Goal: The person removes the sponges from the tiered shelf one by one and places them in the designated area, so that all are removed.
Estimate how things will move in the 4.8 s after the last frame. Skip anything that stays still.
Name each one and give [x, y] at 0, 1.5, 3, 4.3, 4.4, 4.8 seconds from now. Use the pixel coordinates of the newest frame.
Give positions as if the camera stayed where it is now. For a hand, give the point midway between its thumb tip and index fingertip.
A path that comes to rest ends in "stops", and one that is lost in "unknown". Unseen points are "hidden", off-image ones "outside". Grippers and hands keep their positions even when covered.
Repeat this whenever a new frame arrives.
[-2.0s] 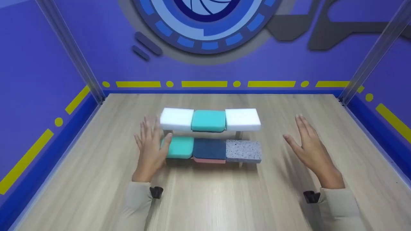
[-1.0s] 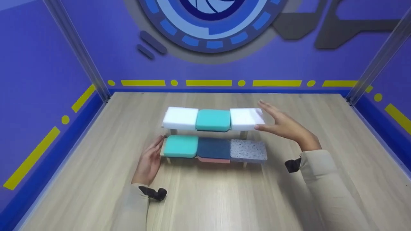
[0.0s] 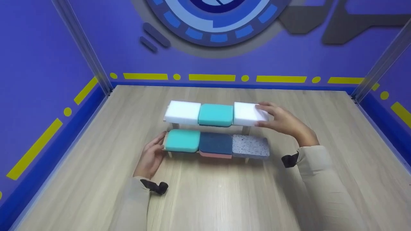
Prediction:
white sponge: [251, 114] [269, 114] [282, 124] [278, 130] stops
right hand: [257, 118] [277, 119] [289, 127] [284, 133] stops

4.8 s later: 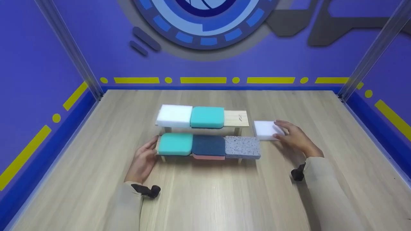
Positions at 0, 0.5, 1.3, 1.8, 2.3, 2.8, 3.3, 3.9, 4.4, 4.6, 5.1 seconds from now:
right hand: [277, 131] [278, 125] [270, 113] [257, 110] [241, 111] [227, 114] [220, 117] stops

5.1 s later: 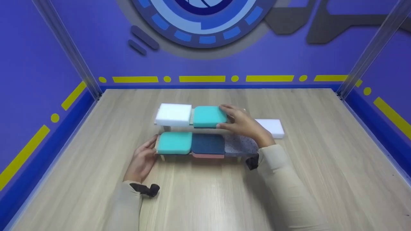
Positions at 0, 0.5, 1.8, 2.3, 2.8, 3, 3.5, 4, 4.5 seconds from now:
teal sponge: [211, 116] [214, 116] [234, 113] [244, 112] [256, 114] [260, 114] [269, 114] [279, 116] [288, 117]

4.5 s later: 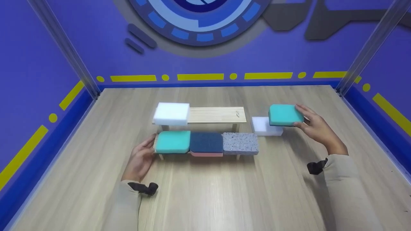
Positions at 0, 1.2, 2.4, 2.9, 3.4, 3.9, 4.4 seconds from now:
teal sponge: [286, 115] [298, 118] [298, 124] [298, 126] stops
right hand: [296, 117] [306, 119] [307, 126] [307, 128] [306, 129] [307, 128] [307, 121]

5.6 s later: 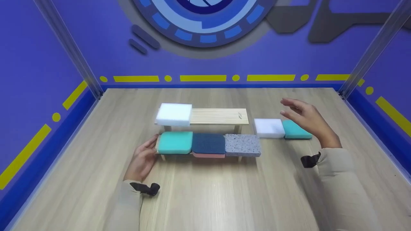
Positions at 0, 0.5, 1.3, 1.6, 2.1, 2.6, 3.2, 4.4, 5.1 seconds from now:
white sponge: [174, 114] [174, 114] [174, 114] [174, 114] [174, 114] [174, 114] [174, 114] [180, 114] [196, 110]
right hand: [284, 109] [265, 105] [232, 105] [221, 107] [203, 111] [191, 114] [186, 116] [192, 118] [210, 113]

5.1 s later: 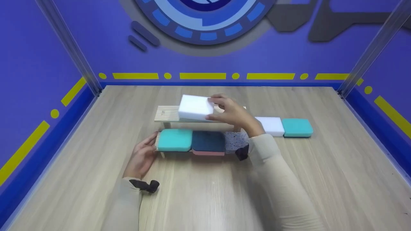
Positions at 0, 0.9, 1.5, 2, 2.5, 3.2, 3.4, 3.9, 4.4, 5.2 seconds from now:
white sponge: [196, 107] [220, 107] [236, 108] [248, 110] [259, 112] [269, 117] [273, 118] [278, 124] [277, 132] [275, 141]
right hand: [210, 111] [234, 111] [249, 112] [261, 115] [272, 118] [283, 122] [286, 124] [291, 129] [289, 135] [287, 143]

